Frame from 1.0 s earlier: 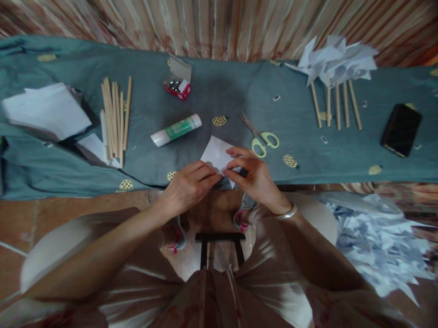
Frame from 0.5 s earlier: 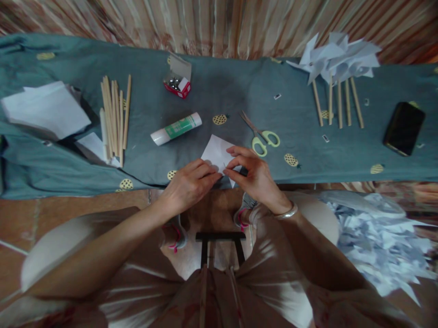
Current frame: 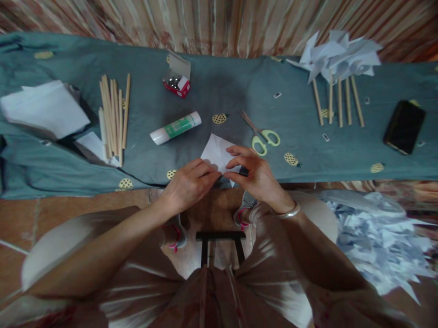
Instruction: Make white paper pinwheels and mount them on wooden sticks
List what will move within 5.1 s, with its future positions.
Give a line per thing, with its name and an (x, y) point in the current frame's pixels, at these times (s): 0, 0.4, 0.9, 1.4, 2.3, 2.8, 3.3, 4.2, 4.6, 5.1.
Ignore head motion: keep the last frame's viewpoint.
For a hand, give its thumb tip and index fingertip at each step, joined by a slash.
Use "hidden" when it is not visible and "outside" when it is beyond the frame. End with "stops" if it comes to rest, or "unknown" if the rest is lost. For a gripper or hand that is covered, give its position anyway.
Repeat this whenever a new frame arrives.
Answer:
white paper pinwheel: (220, 159) (220, 159) (220, 158) (221, 158) (213, 153) (213, 153) (219, 159) stops
left hand: (216, 178)/(220, 177) (215, 179)/(220, 177) (216, 178)/(220, 176) (216, 178)/(219, 176) (207, 166)/(212, 164) (213, 171)/(213, 170) (210, 178)/(210, 180) (213, 178)/(218, 175) stops
right hand: (225, 174)/(227, 171) (225, 173)/(225, 170) (225, 172)/(221, 167) (228, 173)/(216, 169) (237, 168)/(224, 157) (234, 173)/(223, 160) (229, 175)/(225, 176) (223, 165)/(222, 170) (223, 168)/(223, 167) (225, 171)/(220, 168)

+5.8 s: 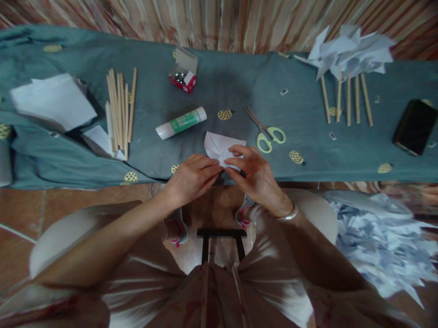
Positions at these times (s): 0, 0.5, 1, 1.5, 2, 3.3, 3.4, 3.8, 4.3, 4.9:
left hand: (218, 174)/(222, 172) (218, 174)/(222, 172) (220, 175)/(221, 172) (219, 173)/(222, 169) (203, 154)/(205, 153) (216, 174)/(214, 176) (217, 175)/(219, 172) (219, 176)/(223, 173) (218, 176)/(223, 173) (220, 176)/(220, 176)
right hand: (228, 168)/(223, 166) (231, 165)/(220, 162) (225, 164)/(215, 164) (240, 158)/(229, 145) (243, 163)/(232, 159) (234, 166)/(231, 169) (232, 164)/(230, 167) (229, 161)/(227, 164) (229, 167)/(229, 162) (228, 168)/(226, 165)

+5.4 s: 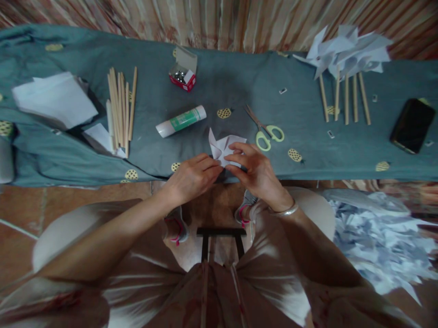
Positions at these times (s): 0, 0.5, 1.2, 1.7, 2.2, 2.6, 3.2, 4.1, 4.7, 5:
left hand: (218, 172)/(221, 172) (219, 173)/(221, 172) (220, 172)/(221, 171) (211, 165)/(214, 163) (213, 164)/(217, 158) (218, 170)/(220, 168) (216, 169)/(217, 169) (214, 173)/(213, 175) (214, 174)/(221, 168) (215, 174)/(222, 171)
right hand: (228, 165)/(223, 162) (227, 166)/(220, 159) (229, 159)/(219, 159) (244, 150)/(236, 144) (242, 154)/(236, 158) (243, 157)/(237, 163) (245, 158)/(237, 159) (233, 161)/(230, 163) (227, 157)/(225, 161) (226, 156)/(226, 161)

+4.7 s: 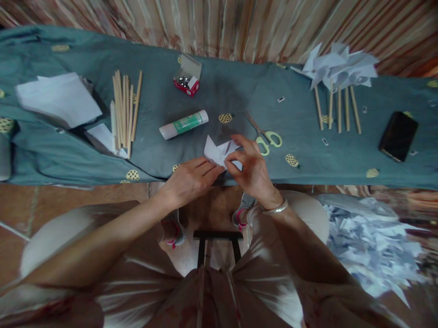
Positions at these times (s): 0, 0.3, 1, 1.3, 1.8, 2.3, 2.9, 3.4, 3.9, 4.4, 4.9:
left hand: (215, 176)/(222, 171) (216, 177)/(222, 173) (218, 176)/(222, 174) (217, 176)/(222, 174) (218, 177)/(222, 174) (215, 177)/(216, 175) (209, 161)/(213, 160) (215, 163)/(219, 163) (214, 163)/(217, 162) (217, 156)/(218, 156) (216, 155)/(216, 133)
right hand: (227, 160)/(226, 164) (227, 160)/(227, 164) (226, 160)/(227, 162) (227, 160)/(227, 163) (226, 164)/(220, 163) (228, 171)/(218, 164) (234, 170)/(220, 161) (239, 168)/(226, 160) (236, 168)/(226, 163) stops

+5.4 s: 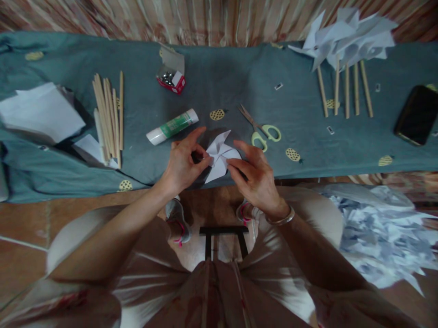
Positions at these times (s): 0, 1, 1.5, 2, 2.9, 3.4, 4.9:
right hand: (231, 168)/(225, 165) (224, 169)/(231, 168) (230, 168)/(229, 168) (230, 167)/(227, 166) (230, 166)/(224, 160) (225, 160)/(223, 162) (223, 159)/(223, 160)

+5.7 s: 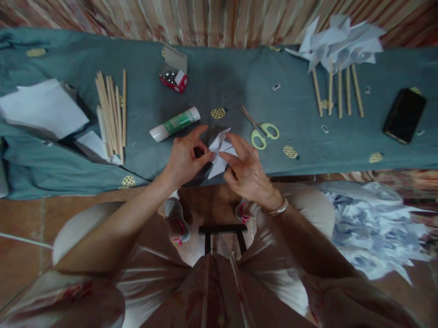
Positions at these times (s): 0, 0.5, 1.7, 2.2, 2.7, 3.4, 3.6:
white paper pinwheel: (219, 152) (216, 153) (210, 150) (207, 152) (207, 157) (194, 163) (189, 172)
left hand: (213, 153)/(213, 129) (195, 144)/(194, 135) (209, 148)/(211, 142) (213, 159)/(206, 144) (214, 162)/(208, 146) (197, 170)/(188, 150) (195, 181)/(184, 151)
right hand: (228, 168)/(216, 158) (224, 161)/(216, 157) (219, 167)/(207, 149) (219, 173)/(205, 156) (218, 170)/(207, 160) (235, 140)/(238, 106) (206, 191)/(206, 147)

